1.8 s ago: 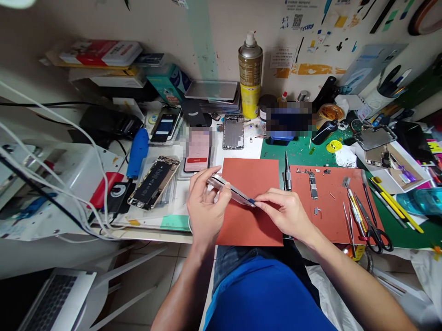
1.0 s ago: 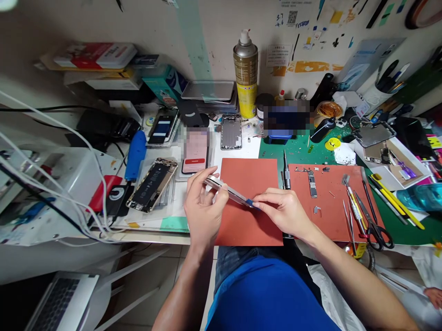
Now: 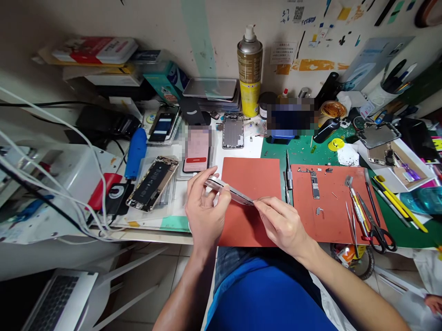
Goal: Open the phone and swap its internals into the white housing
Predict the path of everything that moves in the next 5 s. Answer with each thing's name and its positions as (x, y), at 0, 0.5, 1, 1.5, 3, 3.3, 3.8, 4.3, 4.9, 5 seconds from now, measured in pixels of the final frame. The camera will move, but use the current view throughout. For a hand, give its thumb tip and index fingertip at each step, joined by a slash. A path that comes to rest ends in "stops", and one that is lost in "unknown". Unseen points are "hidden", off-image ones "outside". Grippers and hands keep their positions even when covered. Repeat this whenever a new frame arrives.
white iPhone: (231, 191) (230, 192) (231, 192) (231, 193) (226, 192) (242, 208) (246, 209) (257, 218) (251, 212) (252, 213)
small metal razor blade: hidden hidden hidden hidden (257, 205) (258, 201) (260, 204) (266, 195) (272, 205) (271, 205)
left hand: (228, 186)/(217, 170) (228, 186)/(217, 169) (226, 186)/(215, 169) (227, 187)/(215, 169) (216, 182)/(204, 171) (235, 198)/(222, 180) (230, 201)/(225, 183) (248, 213)/(257, 191) (257, 226)/(256, 204) (257, 227)/(257, 208)
right hand: (265, 210)/(248, 203) (262, 209)/(246, 202) (263, 206)/(248, 205) (258, 206)/(247, 206) (260, 203)/(257, 205) (260, 198)/(258, 200) (260, 200)/(260, 200) (268, 203)/(266, 200) (271, 216)/(262, 223) (267, 216)/(260, 227)

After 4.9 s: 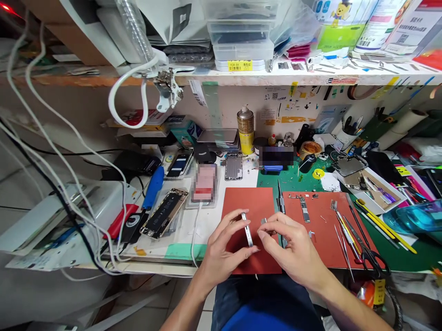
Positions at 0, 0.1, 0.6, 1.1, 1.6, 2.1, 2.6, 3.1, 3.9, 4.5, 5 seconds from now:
white iPhone: (248, 232) (249, 233) (249, 232) (249, 230) (247, 228) (246, 221) (245, 219) (244, 217) (244, 215) (240, 211) (239, 210)
small metal razor blade: (263, 223) (263, 224) (261, 227) (260, 230) (259, 232) (258, 230) (256, 229) hidden hidden hidden hidden
left hand: (253, 246)/(251, 223) (254, 247)/(251, 227) (249, 246)/(251, 235) (245, 242)/(256, 237) (245, 240)/(254, 233) (245, 231)/(252, 225) (242, 230)/(246, 222) (240, 227)/(238, 218) (242, 224)/(237, 215) (240, 212)/(230, 203) (242, 214)/(232, 202)
right hand: (263, 232)/(255, 239) (260, 233)/(254, 243) (258, 238)/(253, 247) (262, 242)/(257, 249) (258, 243)/(251, 243) (256, 239)/(250, 238) (256, 236)/(250, 235) (256, 236)/(250, 235) (259, 235)/(250, 235) (255, 232)/(246, 224) (252, 232)/(245, 226)

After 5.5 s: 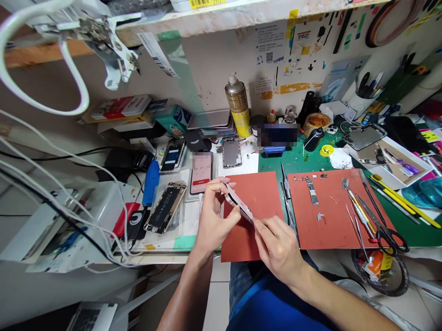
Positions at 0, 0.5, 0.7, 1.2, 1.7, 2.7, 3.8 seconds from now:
left hand: (241, 206)/(228, 195) (241, 210)/(230, 198) (242, 215)/(235, 202) (248, 219)/(238, 205) (243, 212)/(232, 201) (241, 208)/(228, 201) (241, 209)/(224, 201)

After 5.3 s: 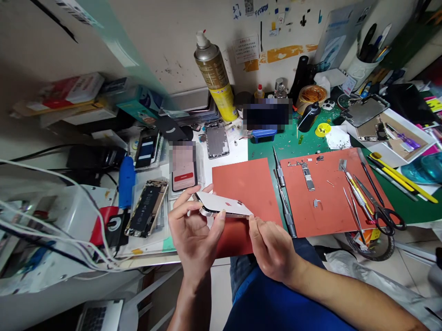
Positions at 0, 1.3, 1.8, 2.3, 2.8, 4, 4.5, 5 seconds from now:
right hand: (257, 233)/(248, 217) (256, 234)/(246, 218) (259, 228)/(249, 215) (260, 218)/(247, 214) (264, 220)/(252, 216) (259, 233)/(250, 215) (267, 215)/(255, 219) (263, 229)/(251, 216)

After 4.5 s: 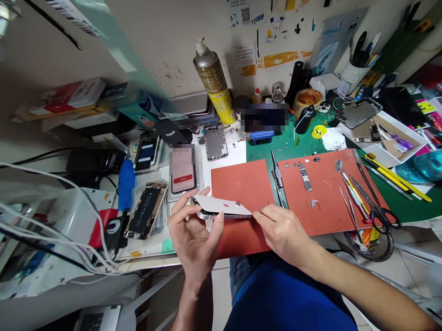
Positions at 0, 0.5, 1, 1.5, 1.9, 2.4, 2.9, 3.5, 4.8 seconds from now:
white iPhone: (222, 207) (222, 207) (221, 210) (220, 210) (217, 230) (233, 227) (234, 226) (233, 225) (231, 231)
small metal razor blade: hidden hidden hidden (254, 218) (256, 222) (265, 215) (260, 207) (253, 202) (255, 207)
left hand: (225, 214)/(200, 210) (224, 215)/(198, 212) (223, 216)/(197, 215) (220, 217)/(195, 216) (218, 248)/(187, 239) (226, 242)/(216, 224) (223, 243)/(223, 231) (223, 242)/(222, 230) (222, 248)/(222, 237)
right hand: (266, 216)/(254, 219) (262, 229)/(249, 216) (258, 230)/(250, 215) (266, 224)/(255, 220) (255, 214)/(257, 225) (261, 209)/(265, 217) (259, 203)/(255, 204) (254, 200)/(250, 202) (253, 202)/(245, 204)

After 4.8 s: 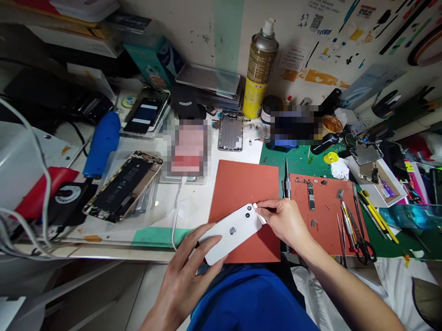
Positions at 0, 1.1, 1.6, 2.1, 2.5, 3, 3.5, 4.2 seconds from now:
right hand: (258, 208)/(249, 208) (261, 214)/(253, 213) (260, 214)/(255, 215) (260, 213)/(257, 215) (261, 215)/(255, 216) (263, 218)/(256, 221) (262, 217)/(259, 220) (263, 217)/(256, 214)

